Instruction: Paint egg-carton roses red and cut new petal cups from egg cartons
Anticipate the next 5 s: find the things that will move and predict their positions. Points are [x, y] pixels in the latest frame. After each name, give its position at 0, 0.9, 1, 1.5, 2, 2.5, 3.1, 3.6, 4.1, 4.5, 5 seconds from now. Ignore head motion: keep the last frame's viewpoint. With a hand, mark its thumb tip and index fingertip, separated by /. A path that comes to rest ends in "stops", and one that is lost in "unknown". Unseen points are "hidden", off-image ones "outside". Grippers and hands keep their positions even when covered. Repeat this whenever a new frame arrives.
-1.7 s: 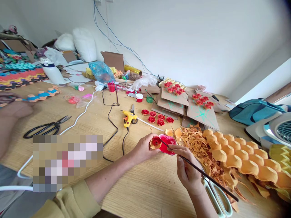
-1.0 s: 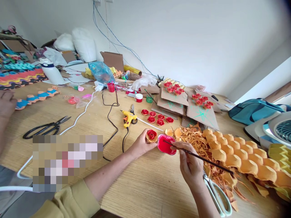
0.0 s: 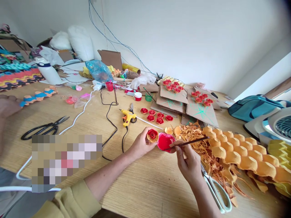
egg-carton rose: [152, 136] [156, 139] [156, 139] [156, 140] [157, 141] [156, 139] [156, 140] [155, 138] [155, 138] [154, 137] [152, 135]
long dark paintbrush: [188, 143] [203, 164] [202, 165] [207, 168] [205, 164] [202, 169] [200, 168] [201, 167] [205, 166] [203, 163] [192, 146]
left hand: [158, 143]/[155, 133] [162, 147]/[161, 135] [162, 147]/[161, 135] [161, 146]/[161, 136] [163, 148]/[163, 136] [162, 148]/[159, 136] [160, 147]/[159, 136] [159, 146]/[158, 135] [161, 146]/[158, 135] [161, 145]/[156, 134] [159, 142]/[156, 132]
right hand: [178, 148]/[175, 148] [182, 154]/[177, 151] [181, 154]/[177, 152] [183, 155]/[179, 152] [184, 153]/[179, 151] [181, 156]/[177, 153] [179, 156]/[175, 153] [180, 156]/[175, 153] [183, 155]/[179, 152] [182, 155]/[178, 152] [178, 148]/[175, 146]

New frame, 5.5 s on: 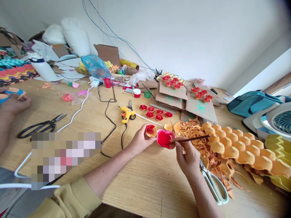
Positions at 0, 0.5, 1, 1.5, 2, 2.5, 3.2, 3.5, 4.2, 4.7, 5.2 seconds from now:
egg-carton rose: [151, 131] [149, 129] [146, 126] [147, 126] [151, 133] [154, 138] stops
long dark paintbrush: [189, 140] [199, 139] [211, 138] [188, 135] [207, 162] [196, 164] [196, 165] [198, 170] [194, 164] [201, 162] [203, 154]
left hand: [157, 138]/[154, 128] [154, 134]/[154, 131] [154, 132]/[149, 127] [155, 134]/[150, 128] [159, 142]/[154, 131] [161, 147]/[159, 136] stops
right hand: [176, 143]/[174, 143] [186, 141]/[182, 140] [197, 138]/[193, 137] [179, 140]/[176, 141] [184, 150]/[178, 149] [176, 152]/[169, 151] [177, 152]/[170, 150] [177, 155]/[171, 152] [175, 153]/[169, 150] [179, 151]/[174, 149] [183, 148]/[178, 147]

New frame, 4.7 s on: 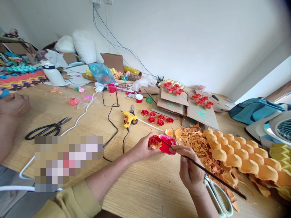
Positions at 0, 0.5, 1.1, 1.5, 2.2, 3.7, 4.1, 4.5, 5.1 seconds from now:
egg-carton rose: [155, 142] [156, 143] [155, 141] [152, 136] [152, 136] [154, 141] stops
long dark paintbrush: [202, 168] [204, 161] [206, 160] [199, 147] [203, 146] [201, 169] [201, 169] [196, 178] [196, 163]
left hand: [164, 152]/[159, 141] [162, 152]/[159, 140] [162, 150]/[158, 139] [160, 145]/[155, 135] [160, 146]/[155, 134] [161, 149]/[158, 136] [161, 149]/[158, 139] stops
right hand: [181, 157]/[175, 154] [184, 154]/[179, 152] [186, 155]/[182, 152] [182, 148]/[179, 148] [185, 149]/[182, 148] [179, 158]/[176, 155] [177, 157]/[176, 154] [174, 159]/[171, 156] [178, 155]/[174, 152]

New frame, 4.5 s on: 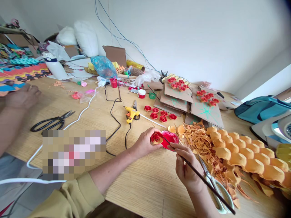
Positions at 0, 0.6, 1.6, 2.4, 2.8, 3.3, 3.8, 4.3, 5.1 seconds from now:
long dark paintbrush: [199, 175] [200, 161] [200, 171] [197, 167] [193, 167] [196, 168] [201, 165] [189, 146] [197, 165]
right hand: [177, 156]/[174, 152] [181, 151]/[177, 148] [180, 157]/[174, 153] [178, 155]/[173, 152] [176, 155]/[171, 152] [177, 155]/[172, 152] [180, 154]/[176, 151] [179, 148]/[174, 148] [179, 155]/[173, 152]

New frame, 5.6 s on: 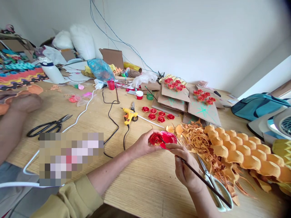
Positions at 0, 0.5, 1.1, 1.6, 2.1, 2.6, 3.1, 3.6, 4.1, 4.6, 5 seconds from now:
long dark paintbrush: [196, 173] [196, 169] [196, 161] [195, 162] [189, 148] [206, 154] [197, 163] [201, 162] [188, 145] [189, 141] [205, 152]
left hand: [165, 148]/[161, 136] [164, 151]/[162, 138] [163, 150]/[160, 137] [164, 150]/[160, 137] [164, 146]/[159, 134] [163, 145]/[159, 134] [163, 145]/[159, 134] [162, 148]/[161, 136] [160, 143]/[158, 133] [161, 144]/[158, 134] [163, 145]/[159, 134]
right hand: [177, 156]/[169, 153] [178, 156]/[171, 153] [177, 156]/[171, 154] [176, 155]/[171, 153] [176, 149]/[171, 148] [186, 149]/[180, 146] [179, 154]/[173, 151] [181, 152]/[177, 148] [176, 146]/[172, 146] [177, 145]/[174, 146] [186, 148]/[181, 145]

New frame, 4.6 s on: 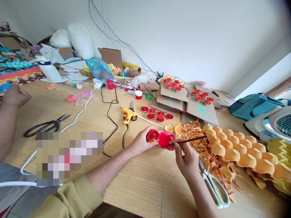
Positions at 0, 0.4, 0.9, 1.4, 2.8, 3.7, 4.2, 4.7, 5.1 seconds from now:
long dark paintbrush: [187, 140] [203, 150] [194, 161] [193, 160] [197, 168] [187, 161] [193, 161] [196, 163] [195, 165]
right hand: [176, 144]/[173, 145] [184, 147]/[179, 144] [176, 153]/[170, 150] [176, 152]/[171, 150] [178, 155]/[172, 152] [172, 154]/[166, 151] [175, 154]/[169, 151] stops

